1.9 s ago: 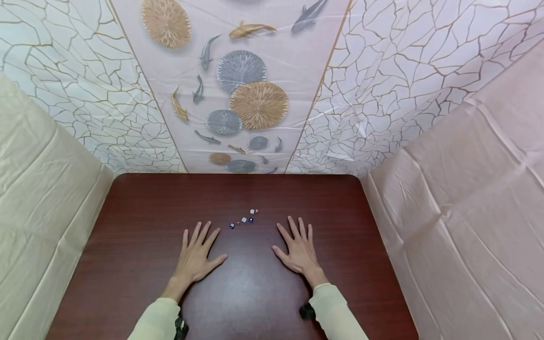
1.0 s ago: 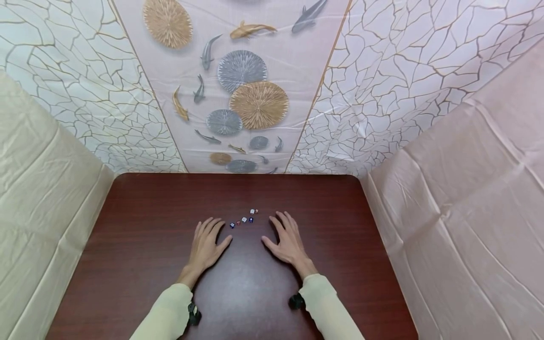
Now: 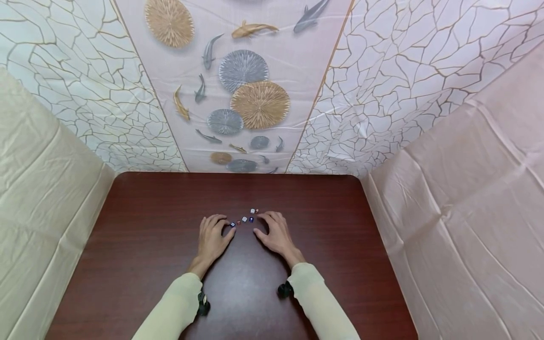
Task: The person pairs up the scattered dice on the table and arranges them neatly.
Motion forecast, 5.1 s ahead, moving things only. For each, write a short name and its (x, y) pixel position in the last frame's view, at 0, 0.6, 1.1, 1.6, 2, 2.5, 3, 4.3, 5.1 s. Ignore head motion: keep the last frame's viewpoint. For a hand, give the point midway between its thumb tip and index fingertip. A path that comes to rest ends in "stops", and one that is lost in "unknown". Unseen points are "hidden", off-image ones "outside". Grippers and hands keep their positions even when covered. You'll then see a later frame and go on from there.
blue die: (233, 225) (233, 225) (231, 226) (232, 236) (237, 248) (245, 255) stops
blue die: (252, 220) (252, 220) (252, 219) (252, 219) (251, 220) (252, 220) (252, 220) (256, 229) (251, 251)
left hand: (239, 226) (238, 226) (236, 227) (238, 237) (243, 247) (251, 253) stops
right hand: (262, 221) (259, 219) (257, 219) (257, 219) (258, 219) (258, 219) (257, 219) (261, 228) (257, 250)

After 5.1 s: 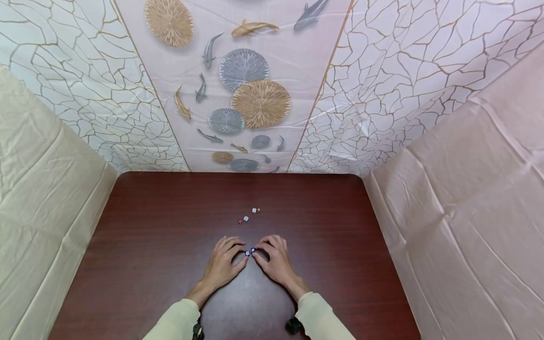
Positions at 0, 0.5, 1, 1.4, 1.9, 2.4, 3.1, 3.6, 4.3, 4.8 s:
left hand: (253, 253) (253, 253) (253, 253) (253, 252) (253, 253) (250, 248) (249, 226) (251, 220) stops

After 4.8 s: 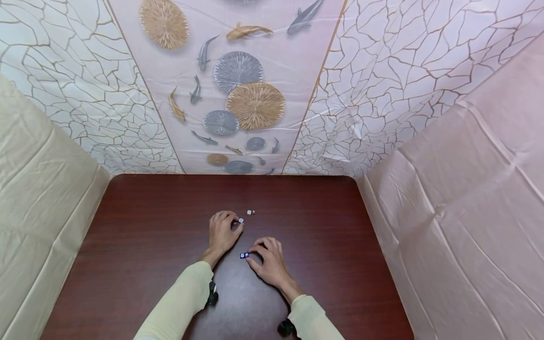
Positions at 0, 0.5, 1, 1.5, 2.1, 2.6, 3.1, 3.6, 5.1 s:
white die: (241, 220) (240, 220) (239, 222) (238, 237) (240, 244) stops
left hand: (246, 221) (245, 221) (245, 223) (245, 237) (247, 244) stops
right hand: (253, 254) (253, 254) (253, 254) (252, 254) (253, 254) (253, 254) (253, 254) (257, 247) (257, 213)

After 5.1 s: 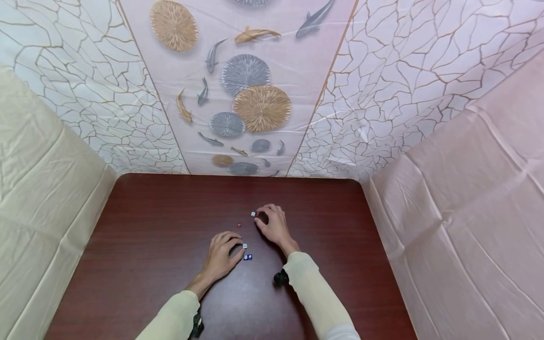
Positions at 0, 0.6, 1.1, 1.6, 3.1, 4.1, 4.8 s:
white die: (252, 214) (253, 214) (253, 214) (254, 214) (251, 245) stops
right hand: (262, 214) (259, 213) (259, 213) (260, 214) (257, 244) stops

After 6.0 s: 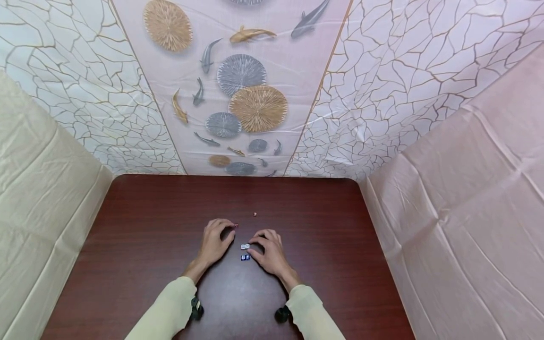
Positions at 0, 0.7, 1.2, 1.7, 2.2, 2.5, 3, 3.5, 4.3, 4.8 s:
small red die: (236, 226) (236, 226) (237, 226) (239, 232) (243, 236) (243, 236) (243, 236) (243, 236) (244, 235) hidden
left hand: (241, 227) (242, 225) (243, 225) (245, 231) (249, 236) stops
right hand: (254, 245) (254, 246) (254, 245) (254, 245) (254, 245) (254, 245) (254, 245) (261, 240) (265, 215) (261, 214)

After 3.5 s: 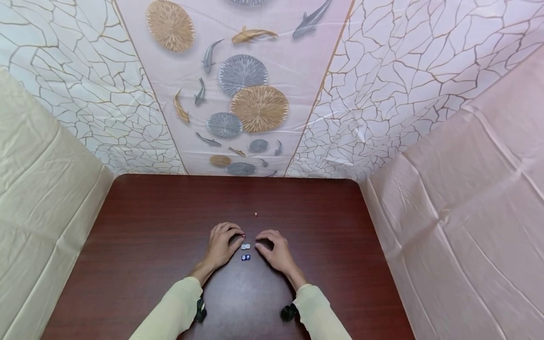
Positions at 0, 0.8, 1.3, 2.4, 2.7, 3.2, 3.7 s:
small red die: (256, 214) (256, 214) (256, 214) (255, 222) (251, 230) (249, 234) (247, 235)
right hand: (262, 240) (266, 215) (262, 214) (261, 222) (257, 229) (254, 233) (254, 234)

